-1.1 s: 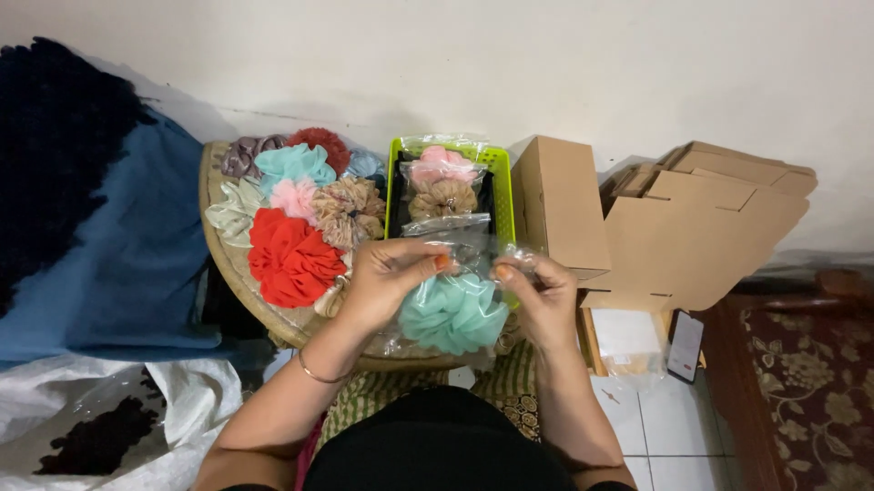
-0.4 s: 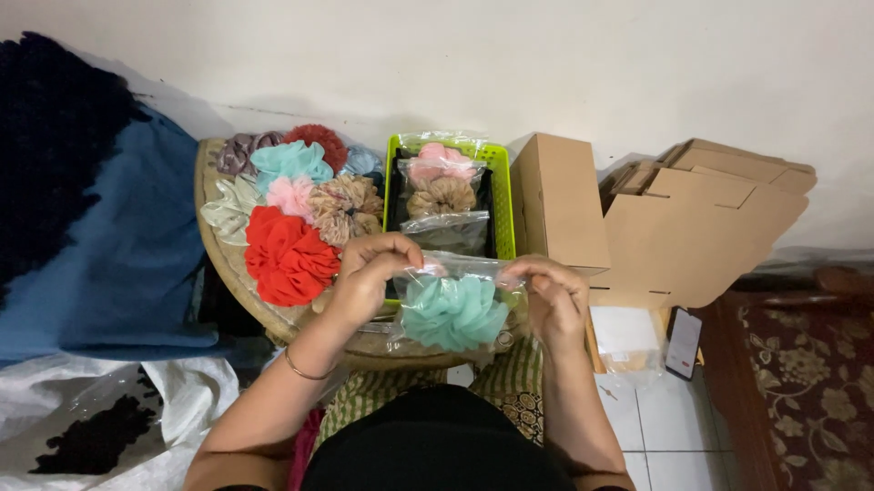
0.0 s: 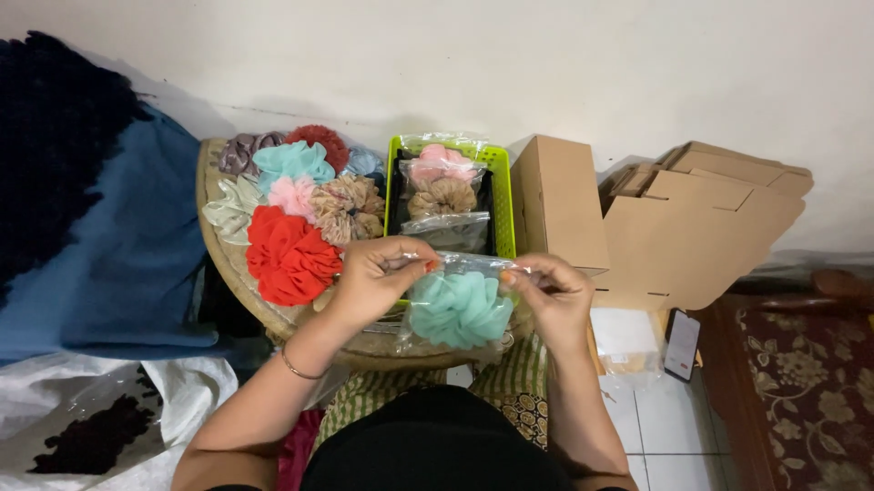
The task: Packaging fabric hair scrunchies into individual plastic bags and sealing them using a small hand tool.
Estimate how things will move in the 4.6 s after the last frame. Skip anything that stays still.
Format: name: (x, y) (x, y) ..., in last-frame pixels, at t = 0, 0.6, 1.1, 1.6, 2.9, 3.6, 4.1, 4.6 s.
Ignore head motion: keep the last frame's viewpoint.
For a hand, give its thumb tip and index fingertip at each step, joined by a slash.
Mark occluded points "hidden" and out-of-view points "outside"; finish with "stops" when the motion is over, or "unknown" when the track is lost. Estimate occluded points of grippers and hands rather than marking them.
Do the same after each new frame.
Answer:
mint green scrunchie in clear plastic bag: (459, 306) (461, 318) (455, 317) (454, 295) (415, 254) (449, 288) (458, 290) (445, 297)
small metal stapler: (384, 326) (384, 326) (384, 326) (384, 326) (371, 318) (493, 264) (496, 259) (478, 288)
left hand: (430, 266)/(435, 248) (449, 293)/(452, 269) (429, 281)/(442, 282) (425, 275)/(453, 275) (388, 231)/(410, 227) (436, 263)/(460, 257) (450, 264)/(462, 256) (459, 308)/(454, 279)
right hand: (500, 277)/(509, 262) (496, 277)/(505, 270) (504, 284)/(506, 284) (476, 270)/(470, 267) (385, 326)/(381, 310) (484, 275)/(491, 250) (483, 272)/(484, 261) (470, 291)/(471, 275)

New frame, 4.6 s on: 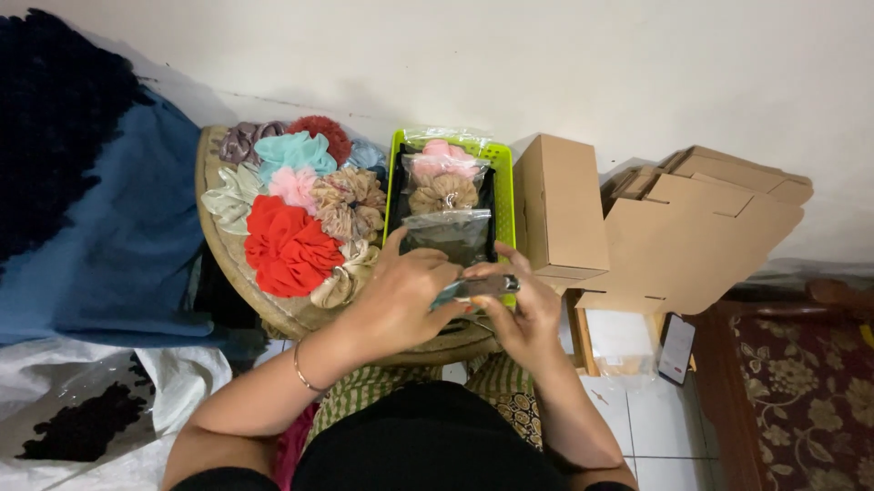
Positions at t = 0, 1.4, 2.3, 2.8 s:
mint green scrunchie in clear plastic bag: (448, 295) (365, 248) (450, 245) (433, 235)
small metal stapler: (485, 286) (380, 325) stops
left hand: (463, 305)/(457, 277) (315, 246)/(337, 239) (425, 223)/(430, 220) (452, 284)/(447, 271)
right hand: (475, 289)/(476, 273) (432, 288)/(432, 269) (457, 229)/(468, 186) (450, 251)/(453, 192)

